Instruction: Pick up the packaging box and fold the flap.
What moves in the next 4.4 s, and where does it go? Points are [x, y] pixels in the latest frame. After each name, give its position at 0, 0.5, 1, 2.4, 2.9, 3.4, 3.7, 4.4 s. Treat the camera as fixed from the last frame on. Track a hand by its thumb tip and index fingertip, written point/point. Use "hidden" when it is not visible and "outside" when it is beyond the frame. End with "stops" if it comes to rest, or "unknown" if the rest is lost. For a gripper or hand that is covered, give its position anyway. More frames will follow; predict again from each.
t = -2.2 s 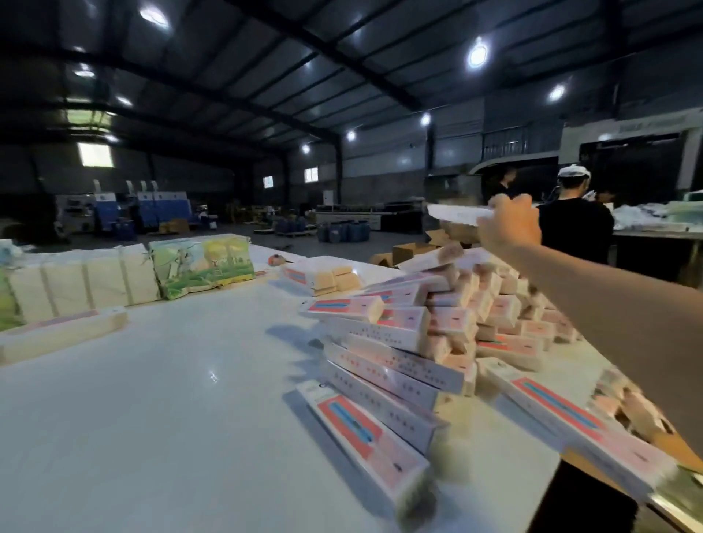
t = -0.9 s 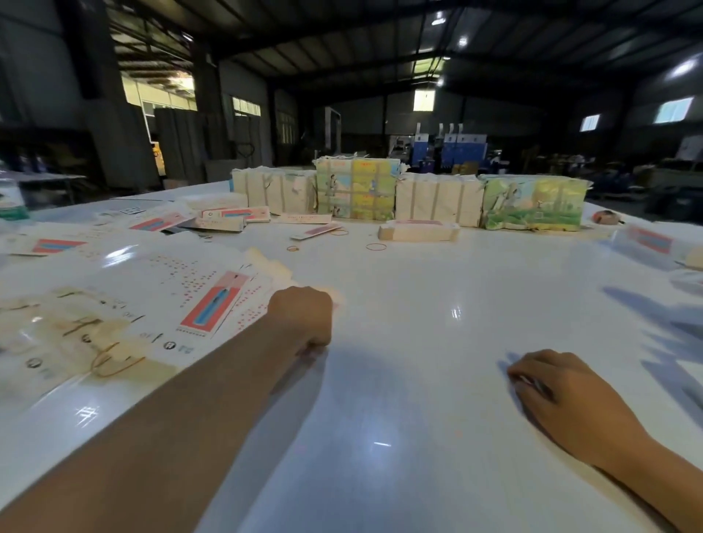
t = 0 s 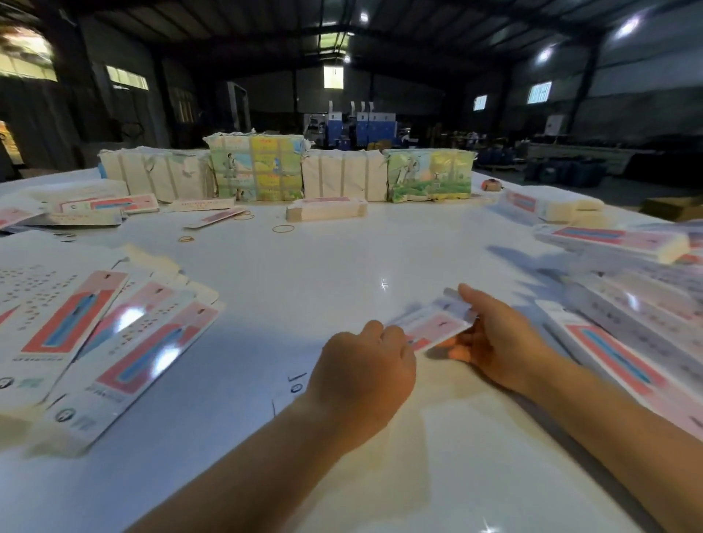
pink and white toothbrush box: [379, 354] [363, 357] [352, 347] [351, 364] [349, 366] [362, 355] [354, 362] [360, 351]
left hand: [362, 365]/[376, 377] [415, 377]/[374, 299] [410, 358]/[371, 310] [417, 364]/[372, 332] [418, 363]/[372, 330] [435, 367]/[393, 311] [424, 360]/[384, 315] [416, 373]/[380, 303]
right hand: [453, 291]/[434, 308] [435, 315]/[424, 314] [450, 302]/[429, 300] [436, 332]/[419, 317] [431, 318]/[415, 322] [423, 316]/[421, 318] [417, 315]/[417, 311] [448, 298]/[421, 284]

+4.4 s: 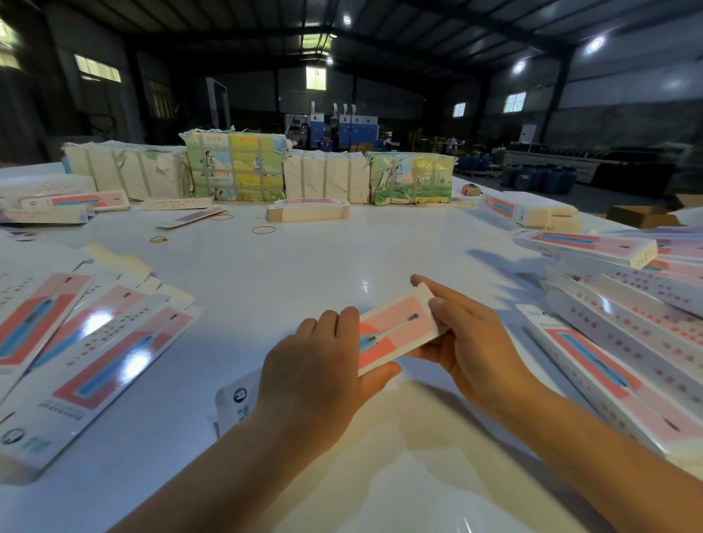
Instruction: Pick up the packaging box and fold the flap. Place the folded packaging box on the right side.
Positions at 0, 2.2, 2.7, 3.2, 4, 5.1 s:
pink and white toothbrush box: [343, 354] [323, 364] [612, 269] outside hidden hidden
pink and white toothbrush box: [101, 374] [101, 374] [101, 374] [101, 374] [101, 374] [338, 377]
left hand: [402, 376]/[364, 304] [395, 385]/[355, 337] unknown
right hand: [432, 298]/[406, 284] [386, 376]/[372, 298] unknown

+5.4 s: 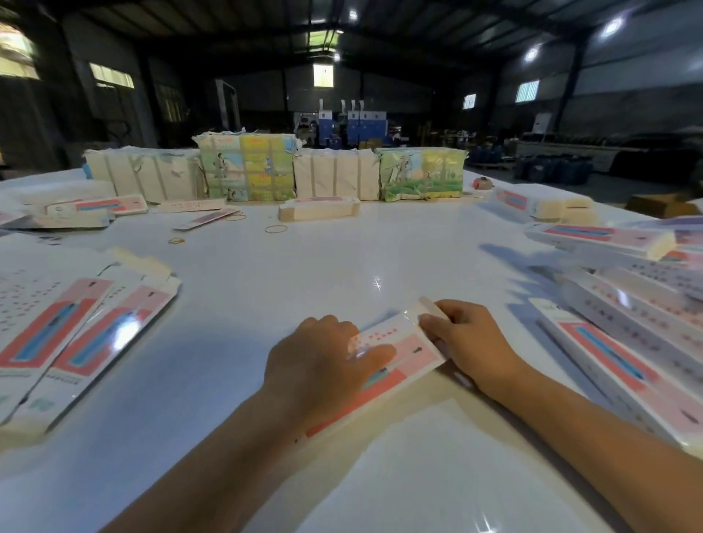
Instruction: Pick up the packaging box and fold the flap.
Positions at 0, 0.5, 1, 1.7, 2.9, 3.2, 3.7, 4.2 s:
pink and white toothbrush box: [360, 374] [333, 348] [335, 357] [339, 366] [353, 350] [353, 349] [350, 361] [336, 351]
left hand: [387, 341]/[356, 339] [384, 326]/[355, 302] [407, 351]/[372, 306] [414, 362]/[375, 314] [406, 367]/[361, 329] [410, 365]/[363, 327] [422, 384]/[372, 338] [402, 362]/[349, 341]
right hand: [426, 315]/[428, 337] [448, 293]/[437, 301] [431, 316]/[415, 298] [428, 320]/[406, 323] [433, 307]/[406, 314] [435, 312]/[413, 313] [438, 300]/[422, 285] [425, 300]/[435, 319]

